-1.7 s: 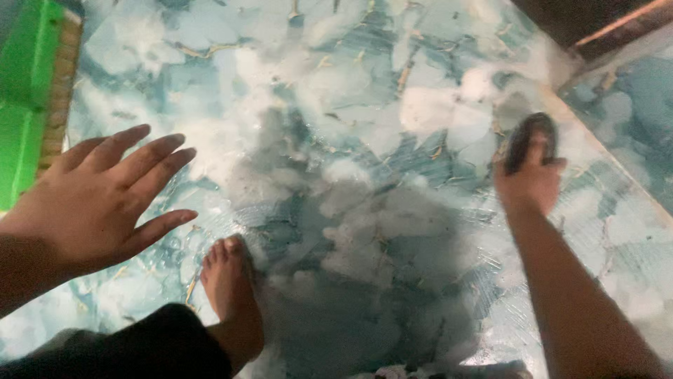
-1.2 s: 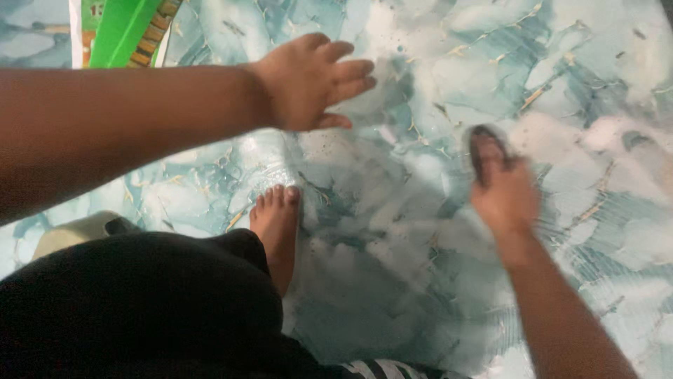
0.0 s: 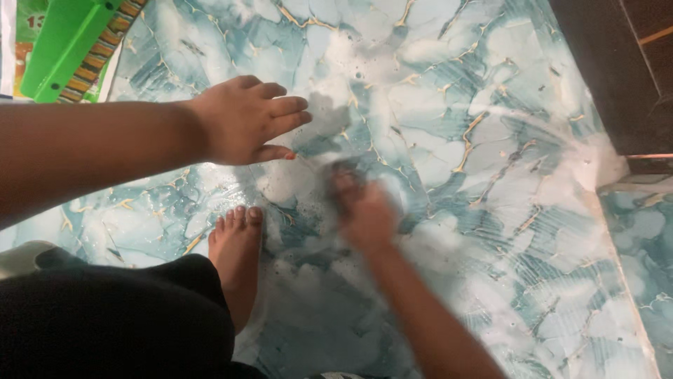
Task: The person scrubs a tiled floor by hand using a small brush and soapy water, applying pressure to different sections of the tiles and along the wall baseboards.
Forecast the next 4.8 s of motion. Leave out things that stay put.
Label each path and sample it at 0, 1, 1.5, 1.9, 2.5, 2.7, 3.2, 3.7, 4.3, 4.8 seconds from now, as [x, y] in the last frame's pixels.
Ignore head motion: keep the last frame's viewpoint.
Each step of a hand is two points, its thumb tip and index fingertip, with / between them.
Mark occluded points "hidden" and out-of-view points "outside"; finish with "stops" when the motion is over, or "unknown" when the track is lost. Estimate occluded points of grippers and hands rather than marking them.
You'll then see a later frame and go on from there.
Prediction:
small black oval scrub brush: [346, 187] [404, 131] [301, 117] [580, 156] [391, 225] [471, 201] [391, 248] [305, 366] outside [444, 333]
left hand: [289, 158]/[305, 113] [274, 169]/[293, 124] [236, 182]/[255, 137] [238, 189]/[260, 144] [216, 223]/[241, 175] [179, 239]/[196, 186] [191, 251]/[213, 205] [219, 290]/[248, 242] [319, 288]/[423, 251] [405, 235]/[509, 224]
right hand: [349, 209]/[361, 187] [395, 169]/[393, 127] [310, 165]/[309, 127] [537, 171]/[600, 142] [389, 245]/[376, 215] [443, 227]/[475, 189] [386, 275]/[385, 247] [312, 373]/[324, 362] [617, 378]/outside [427, 337]/[465, 317]

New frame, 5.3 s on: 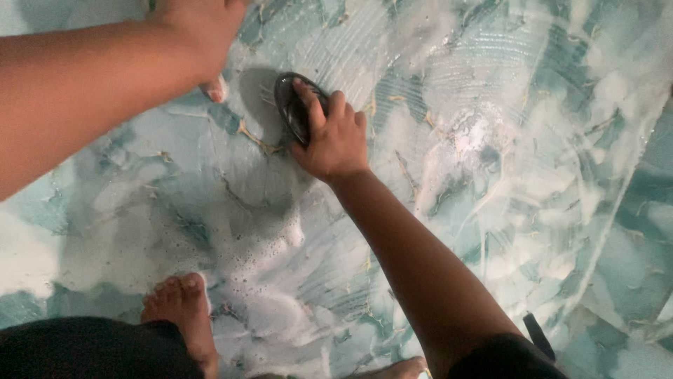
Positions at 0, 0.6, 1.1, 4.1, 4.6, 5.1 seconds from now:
small black oval scrub brush: [301, 107] [595, 314] [332, 217] hidden [557, 252] [457, 183]
left hand: [210, 90]/[228, 1] [364, 132]/[392, 56] unknown
right hand: [293, 145]/[299, 80] [561, 287]/[606, 303] [342, 246]/[340, 208] [336, 110]/[349, 88] [521, 249]/[576, 250] [426, 208]/[459, 181]

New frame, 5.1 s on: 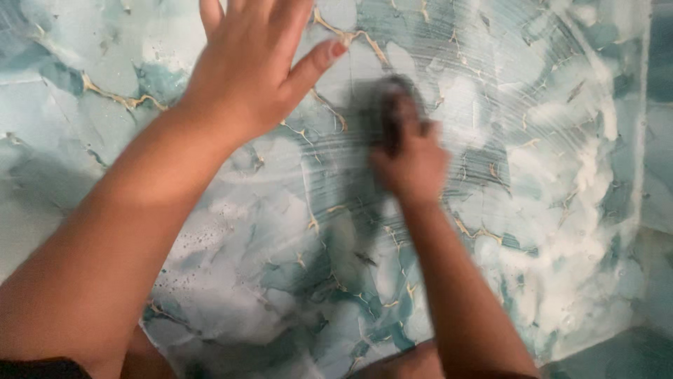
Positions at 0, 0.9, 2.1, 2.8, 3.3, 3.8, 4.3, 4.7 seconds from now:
small black oval scrub brush: [399, 114] [430, 115] [431, 103] [510, 68] [584, 64] [491, 124] [349, 259] [487, 126]
right hand: [378, 157]/[399, 111] [409, 141]/[430, 96] [401, 134]/[439, 89] [479, 97]/[527, 64] [529, 84]/[579, 50] [464, 157]/[484, 120] [360, 262]/[345, 252] [457, 159]/[500, 118]

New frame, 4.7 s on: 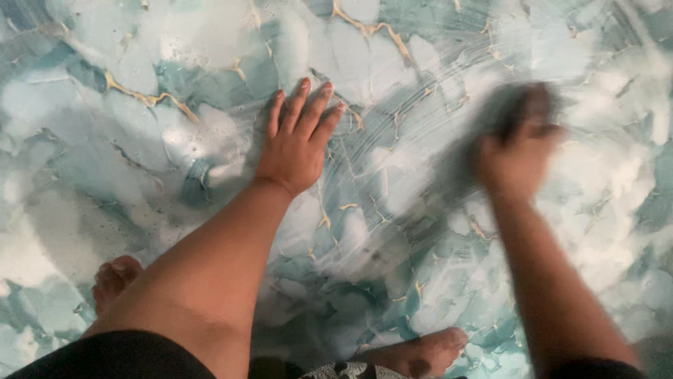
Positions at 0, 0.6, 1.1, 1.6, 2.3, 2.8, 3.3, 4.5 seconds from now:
small black oval scrub brush: [528, 116] [631, 219] [503, 33] outside hidden hidden [643, 235] [604, 102]
left hand: [321, 135]/[341, 105] [326, 130]/[334, 101] [331, 139]/[326, 91] [333, 140]/[329, 91] [333, 141]/[333, 98] [327, 139]/[327, 97] [329, 125]/[327, 87] [381, 67]/[379, 58]
right hand: [491, 150]/[543, 108] [601, 187]/[660, 199] [461, 93]/[505, 32] [551, 173]/[610, 147] [416, 174]/[415, 123] unknown

